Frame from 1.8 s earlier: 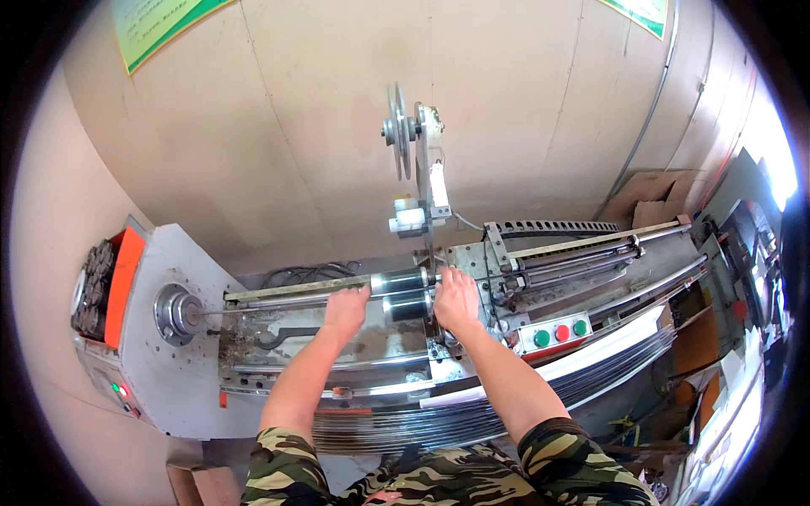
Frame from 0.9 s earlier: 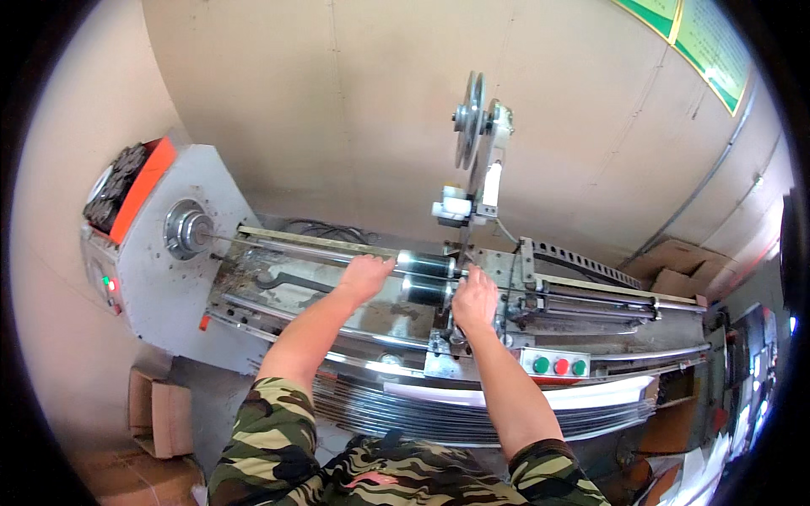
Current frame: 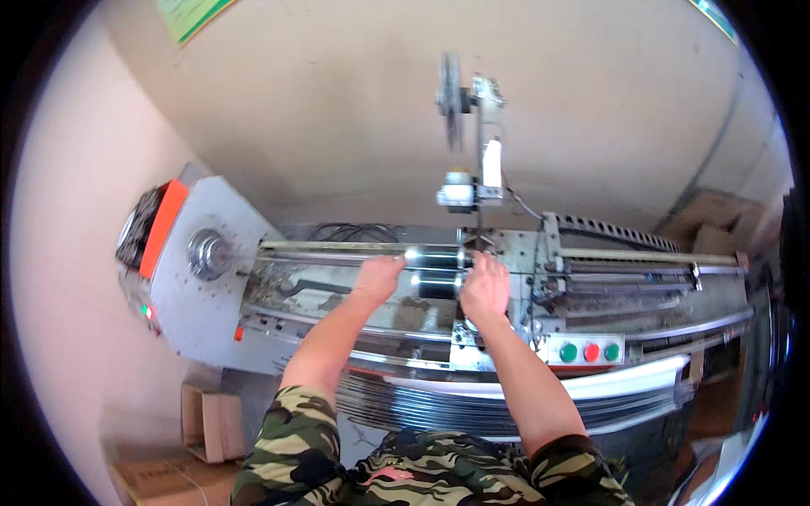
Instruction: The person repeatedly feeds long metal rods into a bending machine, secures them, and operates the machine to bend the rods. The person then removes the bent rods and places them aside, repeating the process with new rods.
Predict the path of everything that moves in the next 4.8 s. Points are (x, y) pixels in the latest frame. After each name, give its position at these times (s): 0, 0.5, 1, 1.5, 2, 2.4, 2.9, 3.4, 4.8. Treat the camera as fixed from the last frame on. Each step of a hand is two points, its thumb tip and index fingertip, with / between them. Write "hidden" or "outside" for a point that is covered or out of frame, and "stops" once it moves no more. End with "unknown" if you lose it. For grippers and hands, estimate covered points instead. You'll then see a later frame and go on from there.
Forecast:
long thin metal rod: (449, 269) (454, 270) (456, 271) (453, 271) (442, 270) (442, 270) (428, 271) (432, 272) (448, 272)
left hand: (393, 271)/(399, 263) (395, 271)/(400, 265) (402, 271)/(406, 265) (409, 272)/(412, 265) (414, 274)/(418, 266) (419, 274)/(420, 270) (422, 275)/(425, 268) (421, 276)/(426, 268) (408, 275)/(413, 271)
right hand: (472, 275)/(478, 256) (475, 275)/(480, 255) (479, 273)/(483, 256) (484, 273)/(489, 257) (488, 272)/(493, 257) (494, 272)/(499, 259) (498, 272)/(503, 256) (499, 273)/(504, 258) (487, 276)/(490, 260)

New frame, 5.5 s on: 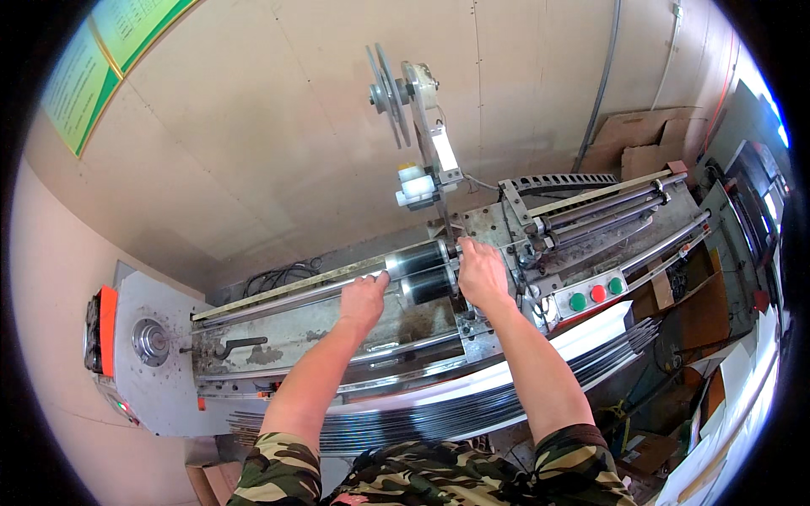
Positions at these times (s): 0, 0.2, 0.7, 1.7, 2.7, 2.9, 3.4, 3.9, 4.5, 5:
long thin metal rod: (411, 275) (409, 275) (401, 280) (391, 284) (333, 297) (323, 301) (308, 308) (310, 305) (317, 306) (264, 375)
sliding machine carriage with rollers and tape reel: (466, 259) (468, 260) (471, 261) (477, 260) (489, 260) stops
left hand: (376, 290)/(380, 282) (377, 290)/(382, 282) (381, 290)/(390, 277) (382, 291)/(390, 279) (319, 311)/(323, 301) (298, 318)/(301, 308) (256, 326)/(259, 316) (222, 329)/(227, 323) (204, 327)/(208, 320) (210, 378)/(208, 373)
right hand: (468, 260)/(464, 243) (469, 260)/(465, 242) (470, 260)/(467, 240) (475, 260)/(472, 241) (378, 299)/(381, 280) (365, 302)/(370, 286) (351, 307)/(357, 294) (318, 311)/(327, 298) (282, 314)/(287, 310) (375, 380)/(373, 371)

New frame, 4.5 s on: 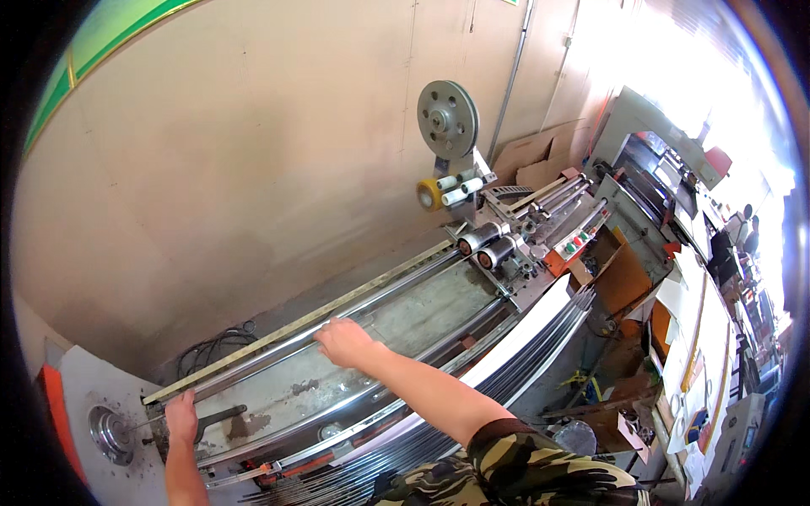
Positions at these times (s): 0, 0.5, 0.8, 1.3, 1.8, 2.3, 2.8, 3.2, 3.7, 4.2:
long thin metal rod: (348, 331) (369, 406) (381, 434) (379, 446) (385, 446) (401, 445) (462, 415) hidden hidden hidden
sliding machine carriage with rollers and tape reel: (509, 235) (509, 235) (509, 235) (509, 235) (509, 235) (509, 235) (509, 235) (520, 249) (499, 250) (510, 242)
left hand: (189, 404)/(191, 393) (272, 455)/(265, 449) (283, 470)/(273, 466) (285, 482)/(272, 479) (288, 485)/(274, 485) (306, 489)/(294, 491) (341, 477)/(329, 469) (522, 291)/(527, 265) (522, 285)/(519, 268) (528, 283)/(523, 273)
right hand: (321, 347)/(322, 341) (497, 340)/(493, 332) (505, 368)/(503, 354) (486, 383)/(488, 372) (490, 388)/(494, 377) (497, 389)/(504, 378) (487, 416)/(489, 408) (533, 277)/(531, 271) (489, 279)/(488, 284) (505, 271)/(501, 282)

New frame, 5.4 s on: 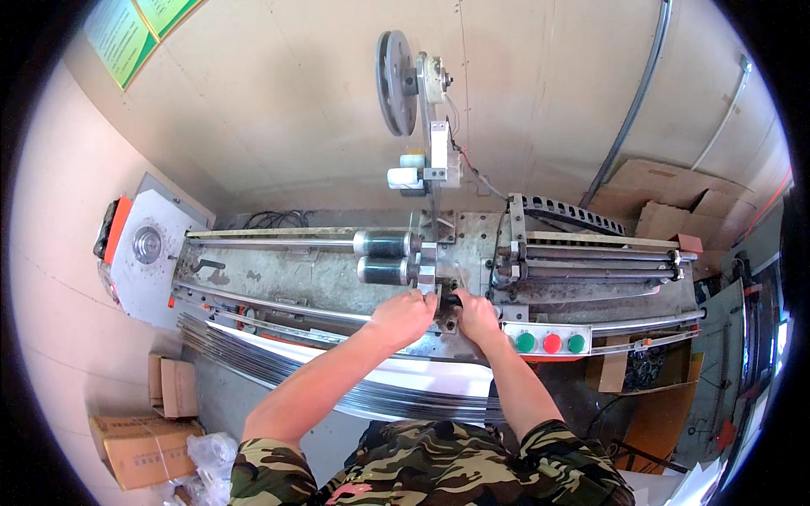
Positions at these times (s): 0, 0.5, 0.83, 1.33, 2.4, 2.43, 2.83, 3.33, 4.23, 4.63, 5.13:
sliding machine carriage with rollers and tape reel: (443, 257) (442, 257) (443, 255) (442, 253) (462, 245) (461, 245) (411, 262) (445, 286) stops
left hand: (431, 323)/(423, 302) (442, 315)/(419, 304) (444, 315)/(421, 304) (443, 309)/(429, 301) (416, 359)/(411, 337) (416, 362)/(412, 342) (398, 382)/(395, 366) (423, 433)/(427, 423) (424, 462)/(431, 455) (457, 473)/(465, 464) (552, 452)/(558, 443)
right hand: (455, 310)/(456, 295) (456, 310)/(458, 288) (456, 310)/(460, 286) (459, 309)/(463, 286) (468, 299)/(473, 302) (467, 300)/(472, 302) (419, 324)/(439, 300) (502, 388)/(509, 379) (469, 446)/(475, 439) (500, 456)/(502, 450) (546, 460)/(544, 456)

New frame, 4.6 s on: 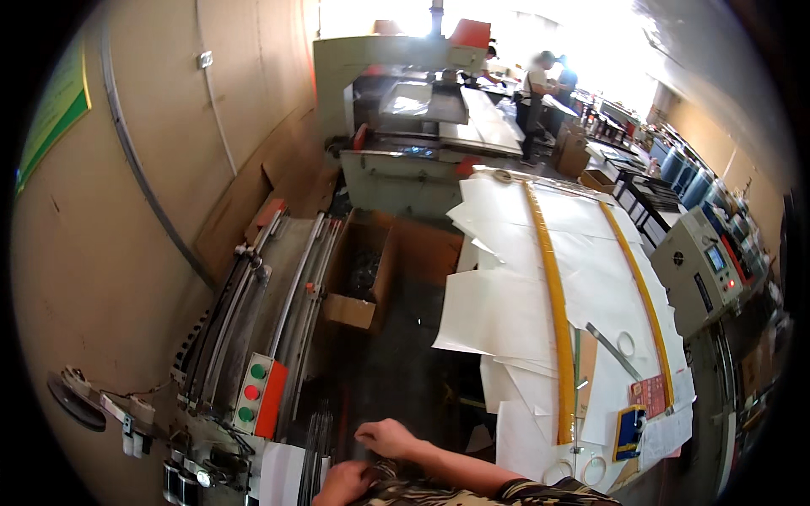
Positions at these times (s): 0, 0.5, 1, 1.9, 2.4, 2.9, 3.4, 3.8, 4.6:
long thin metal rod: hidden hidden hidden (472, 152) (438, 51) (294, 169) (261, 299) (260, 362) (217, 417)
left hand: (378, 474)/(373, 466) (364, 391)/(360, 384) (349, 330)/(344, 329) (373, 235)/(370, 238) (368, 226)/(364, 227) (265, 194)/(231, 180) (262, 343)/(261, 350) (250, 440)/(249, 449) (164, 457)/(171, 455)
right hand: (361, 437)/(359, 434) (385, 391)/(383, 392) (352, 314)/(356, 319) (507, 140)/(510, 126) (432, 50)/(439, 61) (349, 60)/(354, 63) (265, 220)/(250, 218) (247, 364)/(238, 361) (200, 502)/(203, 491)

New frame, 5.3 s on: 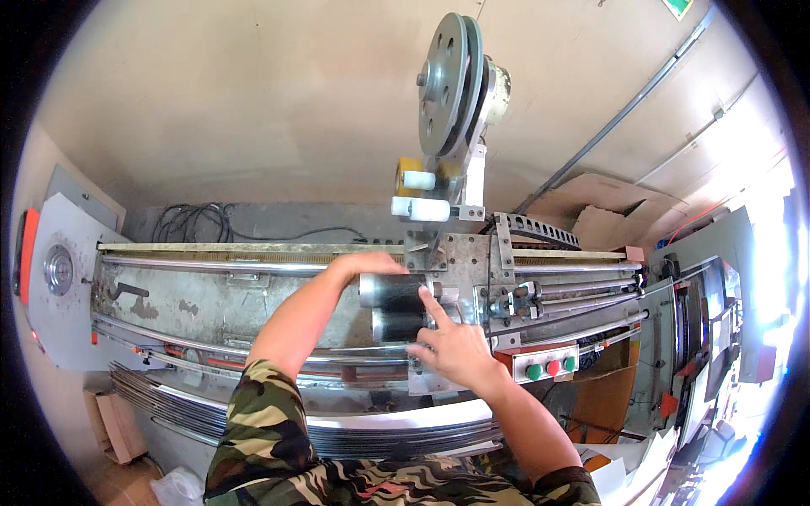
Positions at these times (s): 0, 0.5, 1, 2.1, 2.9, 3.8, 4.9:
long thin metal rod: (506, 331) (487, 314) (493, 292) (474, 273) (462, 276) (447, 279) (479, 268)
sliding machine carriage with rollers and tape reel: (453, 293) (453, 293) (453, 293) (453, 293) (453, 293) (447, 300) (473, 298)
left hand: (408, 271)/(407, 277) (431, 295)/(423, 273) (419, 297)/(404, 295) (390, 292)/(387, 285) (396, 296)/(394, 275) (398, 313)/(404, 294) (435, 315)/(436, 297)
right hand: (412, 351)/(427, 346) (439, 330)/(445, 321) (456, 309)/(463, 305) (516, 351)/(554, 322) (462, 292)/(465, 287) (474, 326)/(490, 297) (542, 392)/(543, 377)

